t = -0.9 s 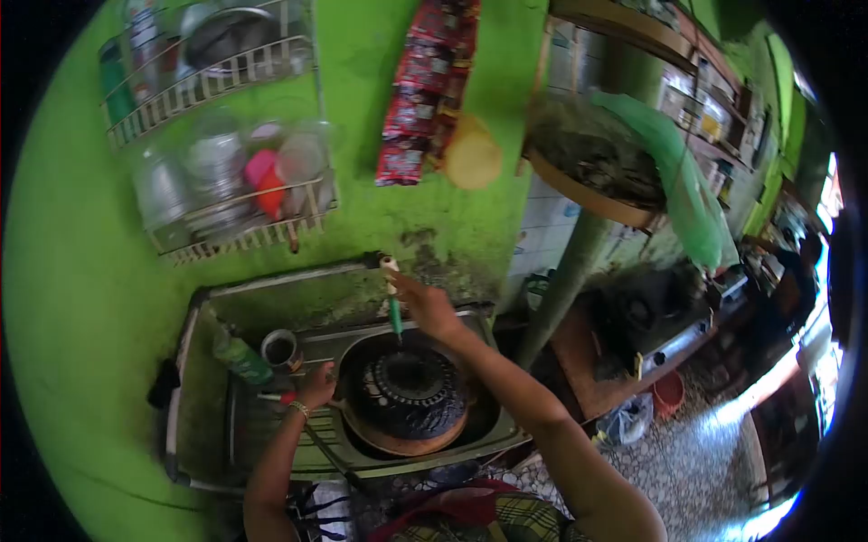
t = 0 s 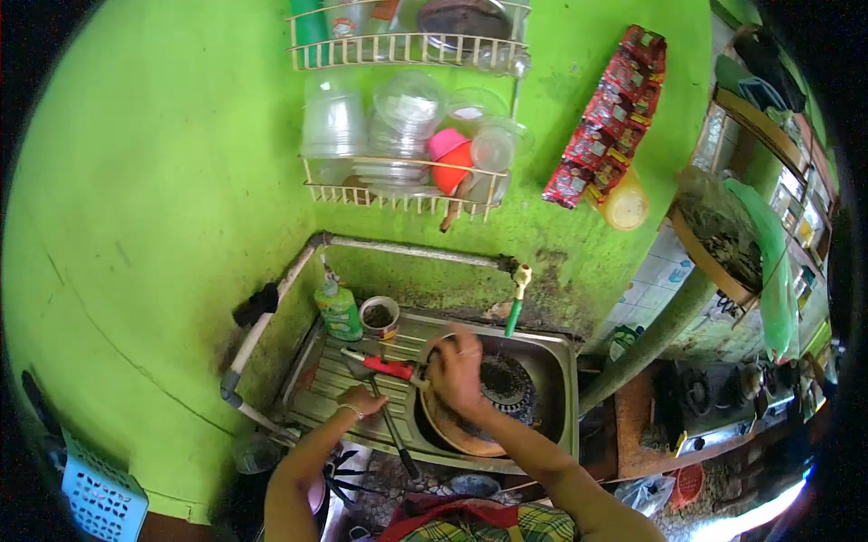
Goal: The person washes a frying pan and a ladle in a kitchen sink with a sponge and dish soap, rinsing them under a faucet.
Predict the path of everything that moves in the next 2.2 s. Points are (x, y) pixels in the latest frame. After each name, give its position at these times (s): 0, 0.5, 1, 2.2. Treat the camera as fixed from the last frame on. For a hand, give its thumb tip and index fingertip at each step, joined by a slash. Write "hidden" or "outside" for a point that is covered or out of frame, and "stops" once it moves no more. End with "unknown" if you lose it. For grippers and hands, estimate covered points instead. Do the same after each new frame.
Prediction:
frying pan with red handle: (479, 397) (478, 399) (477, 399) (526, 399)
metal ladle with black handle: (384, 413) (357, 406) (344, 402) (376, 404)
left hand: (386, 400)/(365, 399) (369, 396)/(355, 399) (351, 400)/(343, 408) (379, 405)/(372, 411)
right hand: (445, 358)/(443, 345) (404, 380)/(400, 364) (404, 370)/(401, 352) (573, 380)/(583, 377)

